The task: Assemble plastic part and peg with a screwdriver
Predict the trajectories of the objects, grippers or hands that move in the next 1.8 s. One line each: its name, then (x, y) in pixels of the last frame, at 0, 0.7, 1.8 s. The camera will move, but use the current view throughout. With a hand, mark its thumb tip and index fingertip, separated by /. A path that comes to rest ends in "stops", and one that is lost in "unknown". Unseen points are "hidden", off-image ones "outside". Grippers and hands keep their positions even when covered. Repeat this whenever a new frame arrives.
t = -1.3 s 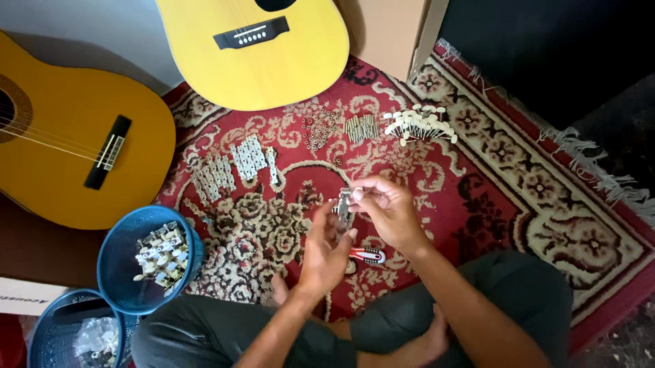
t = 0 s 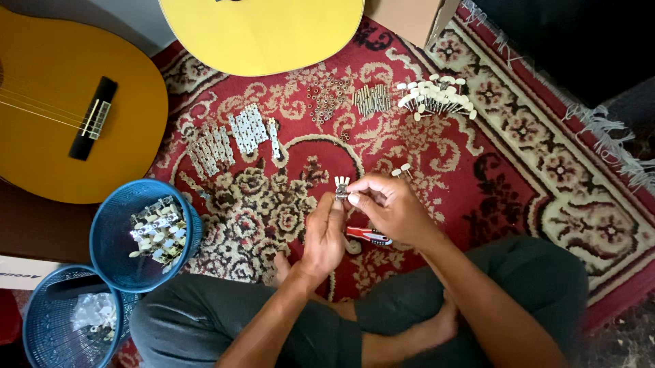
right hand: (352, 199)/(345, 193) (347, 203)/(341, 200) (350, 191)/(351, 210)

